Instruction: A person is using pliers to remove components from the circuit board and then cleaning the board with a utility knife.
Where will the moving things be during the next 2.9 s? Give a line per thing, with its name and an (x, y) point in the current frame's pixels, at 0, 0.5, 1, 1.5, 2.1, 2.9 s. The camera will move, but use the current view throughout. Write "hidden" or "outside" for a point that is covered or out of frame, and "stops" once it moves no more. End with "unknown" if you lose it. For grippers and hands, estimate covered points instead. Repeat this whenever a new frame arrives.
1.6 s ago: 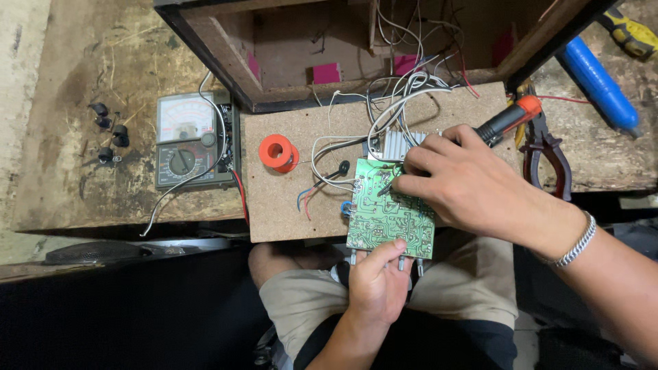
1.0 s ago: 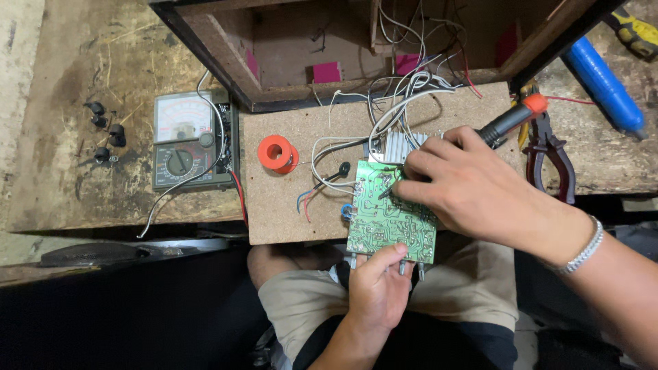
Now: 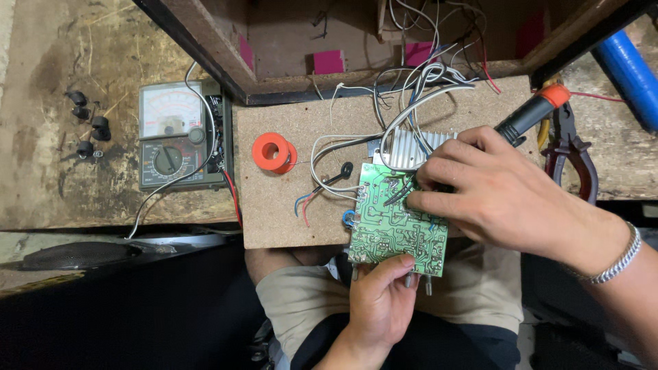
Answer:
black and orange utility knife: (519, 121) (514, 120) (522, 131) (525, 134) (524, 131) (522, 125)

